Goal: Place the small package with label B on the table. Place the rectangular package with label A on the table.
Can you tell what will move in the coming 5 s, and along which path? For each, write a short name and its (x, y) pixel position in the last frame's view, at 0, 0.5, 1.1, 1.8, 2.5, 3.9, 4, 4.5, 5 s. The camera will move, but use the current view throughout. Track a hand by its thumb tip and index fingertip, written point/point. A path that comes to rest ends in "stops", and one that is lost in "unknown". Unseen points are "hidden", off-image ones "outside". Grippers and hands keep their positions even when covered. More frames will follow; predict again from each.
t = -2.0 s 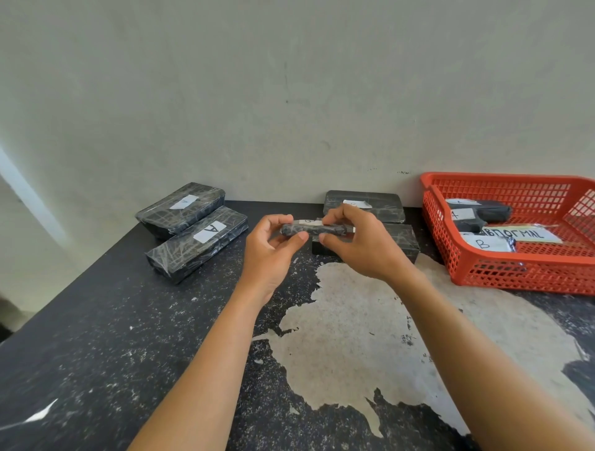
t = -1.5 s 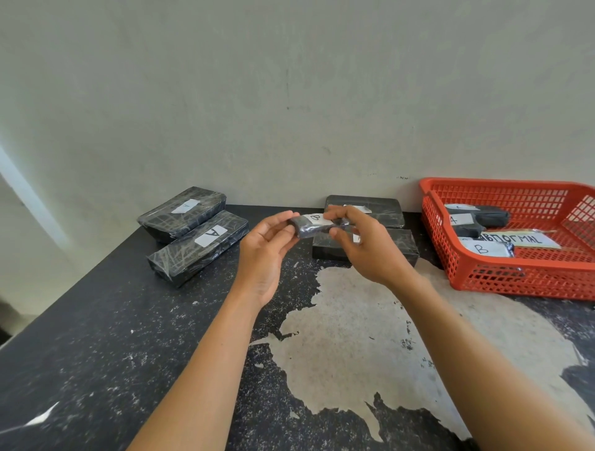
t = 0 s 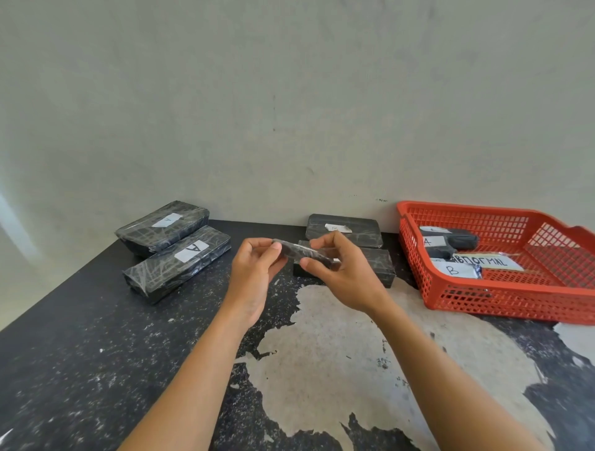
small black package labeled B: (305, 253) (308, 247) (306, 245) (400, 322) (458, 335) (463, 329) stops
long black package labeled A: (178, 262) (178, 262) (178, 262) (178, 262) (178, 262) (223, 255) (239, 244) (285, 233) (281, 254)
left hand: (277, 245)/(275, 244) (285, 249)/(283, 231) (303, 270)/(285, 249) (345, 303)/(353, 295) (372, 317)/(376, 313) (219, 272)/(186, 260) (234, 264)/(205, 252) (262, 242)/(275, 239) (268, 253)/(238, 233)
right hand: (306, 256)/(312, 249) (319, 252)/(316, 244) (312, 236)/(310, 245) (412, 333)/(399, 315) (444, 334)/(434, 311) (255, 272)/(258, 262) (261, 261)/(264, 254) (290, 248)/(304, 227) (303, 255)/(310, 232)

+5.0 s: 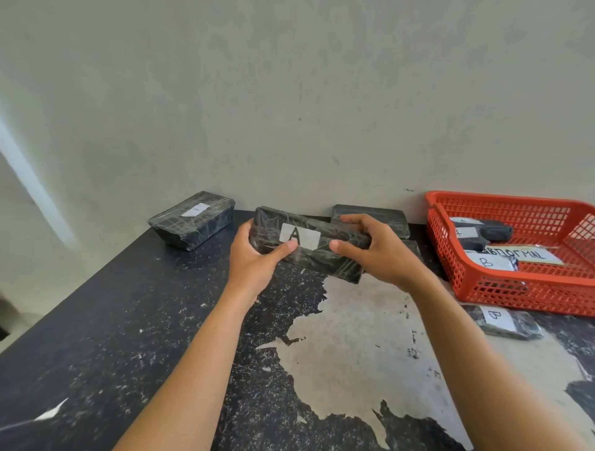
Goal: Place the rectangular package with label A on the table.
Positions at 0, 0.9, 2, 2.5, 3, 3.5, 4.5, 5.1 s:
long black package labeled A: (309, 243) (316, 242) (317, 234) (321, 241) (320, 242) (321, 230) (318, 227) (326, 220)
left hand: (297, 242)/(266, 222) (283, 232)/(272, 227) (289, 236)/(262, 224) (297, 244)/(272, 224) (305, 247)/(272, 227) (303, 240)/(278, 211) (306, 238)/(272, 217) (295, 218)/(288, 204)
right hand: (332, 244)/(338, 221) (351, 231)/(351, 229) (342, 236)/(353, 208) (357, 222)/(358, 220) (338, 240)/(360, 229) (339, 242)/(357, 218) (336, 237)/(340, 225) (348, 238)/(343, 213)

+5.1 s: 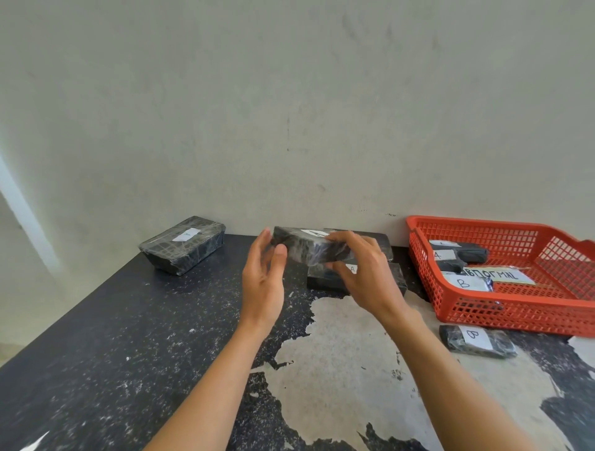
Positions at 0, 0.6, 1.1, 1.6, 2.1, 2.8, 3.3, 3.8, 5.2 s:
long black package labeled A: (311, 245) (309, 249) (306, 241) (311, 245) (291, 259) (301, 257) (301, 253) (309, 243) (323, 283)
left hand: (282, 244)/(276, 230) (290, 252)/(287, 242) (293, 252)/(288, 243) (272, 248)/(281, 244) (271, 253)/(249, 248) (284, 251)/(258, 230) (272, 253)/(272, 234) (294, 257)/(287, 237) (316, 290)/(271, 250)
right hand: (333, 262)/(327, 238) (301, 268)/(307, 241) (311, 257)/(309, 241) (308, 261)/(329, 258) (329, 259)/(326, 260) (331, 255)/(330, 248) (317, 263)/(316, 239) (317, 247)/(313, 240) (344, 313)/(352, 273)

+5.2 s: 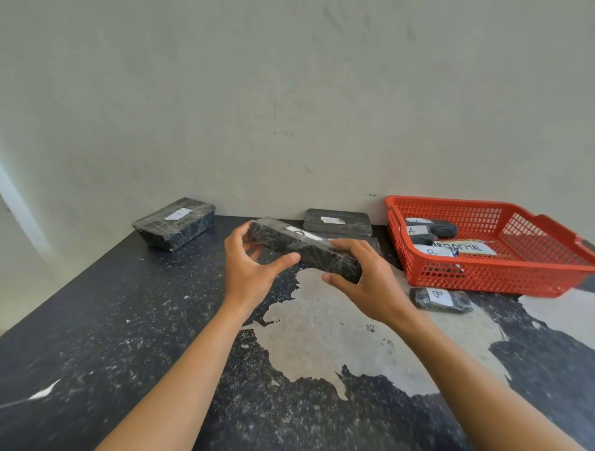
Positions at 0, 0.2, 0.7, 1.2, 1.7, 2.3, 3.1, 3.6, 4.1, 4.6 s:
long black package labeled A: (305, 247) (318, 276) (333, 284) (332, 269) stops
wide black tub-shaped package labeled A: (175, 222) (175, 222) (175, 222) (175, 222) (176, 222) (192, 227) (283, 220) (295, 224) stops
left hand: (299, 255)/(258, 222) (307, 282)/(270, 258) (308, 292)/(290, 280) (287, 278)/(270, 265) (158, 227)/(132, 234) (176, 234)/(174, 235) (258, 212)/(233, 194) (273, 229)/(259, 211) (273, 232)/(259, 217) (266, 215)/(259, 216)
right hand: (324, 274)/(331, 240) (341, 307)/(342, 275) (340, 296)/(334, 273) (323, 286)/(325, 255) (229, 264)/(234, 245) (215, 246)/(225, 231) (315, 213)/(314, 199) (316, 213)/(324, 204) (318, 210)/(323, 204) (307, 229)/(317, 199)

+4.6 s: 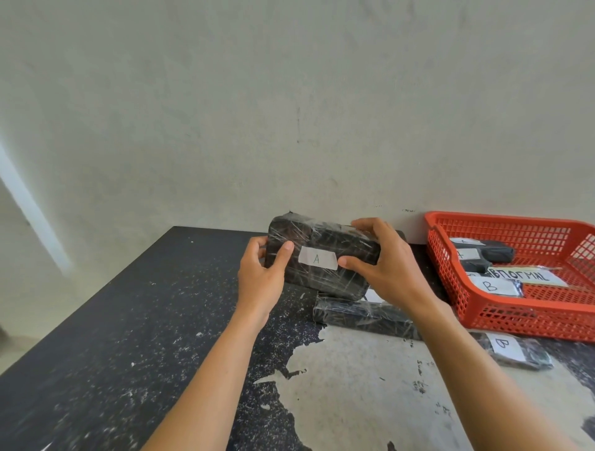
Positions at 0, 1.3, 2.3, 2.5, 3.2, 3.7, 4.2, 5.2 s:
wide black tub-shaped package labeled A: (321, 255) (317, 238) (324, 236) (325, 238) (323, 241) (327, 234) (328, 242) (338, 238)
left hand: (290, 242)/(281, 241) (293, 233)/(282, 235) (299, 258)/(276, 224) (302, 258)/(277, 226) (306, 261)/(280, 230) (313, 250)/(289, 226) (279, 242)/(265, 204) (323, 262)/(315, 223)
right hand: (339, 259)/(351, 223) (337, 251)/(348, 236) (342, 257)/(350, 218) (338, 249)/(349, 227) (332, 250)/(344, 225) (322, 270)/(328, 219) (338, 272)/(342, 223) (350, 256)/(348, 225)

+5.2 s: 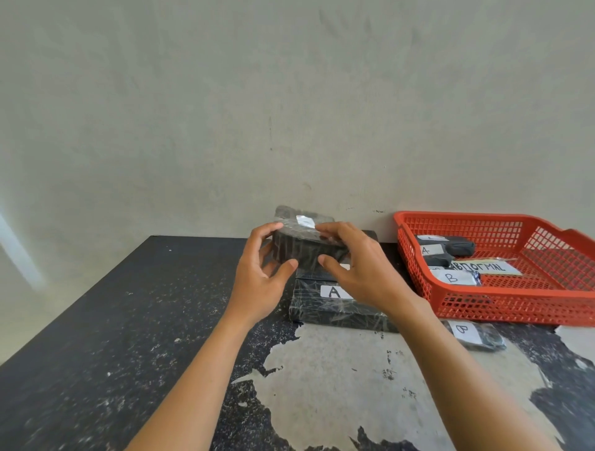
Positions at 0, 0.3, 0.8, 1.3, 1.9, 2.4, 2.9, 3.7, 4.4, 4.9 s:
wide black tub-shaped package labeled A: (305, 238) (307, 232) (285, 254) (297, 243) (306, 237) (319, 253) (327, 264) (323, 282) (345, 361) (357, 366)
left hand: (295, 262)/(285, 226) (302, 260)/(291, 223) (270, 245)/(244, 211) (273, 246)/(258, 229) (280, 254)/(276, 234) (301, 273)/(290, 231) (302, 288)/(293, 251) (311, 314)/(320, 291) (316, 383)/(314, 343) (345, 402)/(335, 367)
right hand: (319, 255)/(316, 227) (320, 250)/(312, 228) (332, 260)/(320, 242) (341, 250)/(327, 219) (331, 261)/(330, 235) (332, 274)/(325, 247) (363, 282)/(349, 248) (343, 312)/(337, 284) (377, 423)/(388, 357) (366, 417)/(356, 358)

